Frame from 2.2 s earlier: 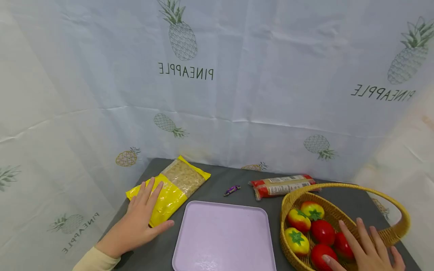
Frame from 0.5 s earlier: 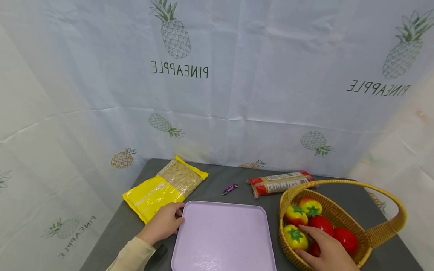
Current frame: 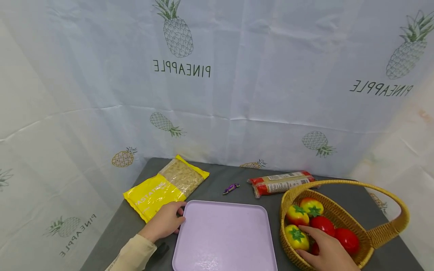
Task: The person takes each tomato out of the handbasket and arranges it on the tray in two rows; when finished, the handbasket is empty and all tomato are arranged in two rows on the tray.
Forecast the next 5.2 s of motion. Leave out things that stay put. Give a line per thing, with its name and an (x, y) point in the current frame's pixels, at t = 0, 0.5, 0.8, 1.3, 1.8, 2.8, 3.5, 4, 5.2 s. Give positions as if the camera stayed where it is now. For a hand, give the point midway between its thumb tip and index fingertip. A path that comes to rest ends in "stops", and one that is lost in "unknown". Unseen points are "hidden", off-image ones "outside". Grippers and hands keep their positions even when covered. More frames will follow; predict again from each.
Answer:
yellow-red tomato with green stem: (296, 239) (297, 238) (297, 238) (298, 230) (266, 221) (212, 213) (204, 215) stops
right hand: (297, 245) (296, 245) (297, 245) (301, 237) (267, 226) (211, 216) (203, 217) (202, 217) (211, 214)

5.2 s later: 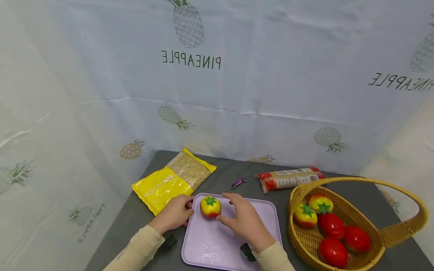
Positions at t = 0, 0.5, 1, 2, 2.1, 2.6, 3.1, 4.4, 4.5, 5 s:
yellow-red tomato with green stem: (305, 216) (305, 216) (305, 216) (306, 215) (305, 215) (307, 214) (307, 215) (254, 216) (250, 214) (242, 213)
right hand: (219, 209) (264, 233) (312, 226) (307, 213) (306, 213) (304, 215) (304, 217) (252, 217) (248, 216) (239, 215)

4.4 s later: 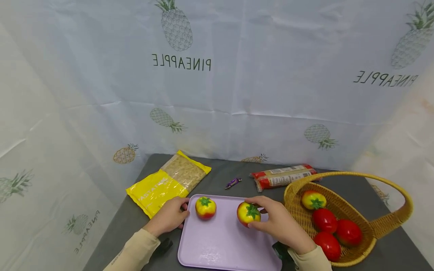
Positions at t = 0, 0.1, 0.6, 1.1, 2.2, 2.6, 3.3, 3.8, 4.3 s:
yellow-red tomato with green stem: (248, 214) (245, 213) (237, 212) (235, 213) stops
right hand: (247, 216) (243, 215) (234, 214) (231, 214) (231, 211) (233, 211) (242, 214) (281, 223) (318, 203)

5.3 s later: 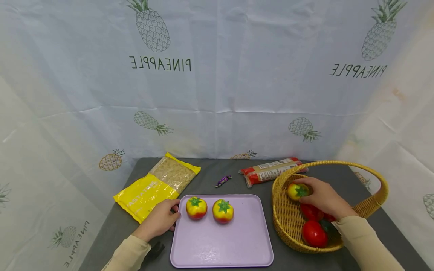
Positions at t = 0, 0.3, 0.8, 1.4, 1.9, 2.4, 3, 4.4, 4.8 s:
yellow-red tomato with green stem: (298, 191) (295, 192) (292, 193) (289, 196) (296, 207) (276, 217) (251, 212) (245, 210) (247, 210)
right hand: (297, 194) (292, 194) (289, 195) (287, 197) (293, 207) (273, 220) (247, 215) (243, 210) (248, 214)

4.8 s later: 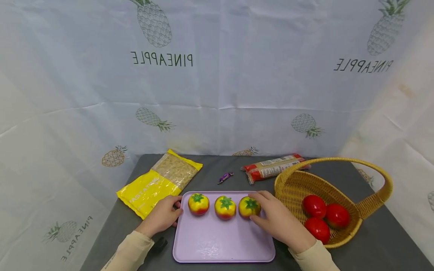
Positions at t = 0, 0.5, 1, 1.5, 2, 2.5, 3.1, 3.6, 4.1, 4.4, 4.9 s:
red tomato: (317, 230) (317, 230) (317, 230) (316, 229) (316, 229) (315, 228) (291, 213) (249, 213) (214, 229) (201, 236) (195, 237)
right hand: (250, 211) (293, 223) (314, 228) (314, 228) (313, 228) (313, 228) (287, 214) (246, 217) (208, 233) (194, 240) (188, 240)

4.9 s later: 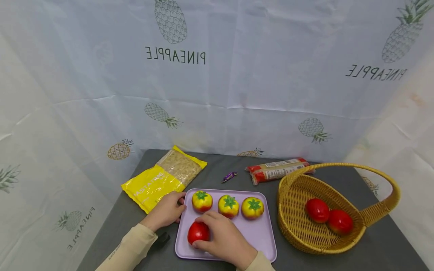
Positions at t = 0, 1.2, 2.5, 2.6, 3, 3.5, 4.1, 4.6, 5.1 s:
right hand: (192, 236) (191, 236) (309, 223) (319, 221) (328, 212) (324, 211) (320, 210) (320, 211) (315, 211)

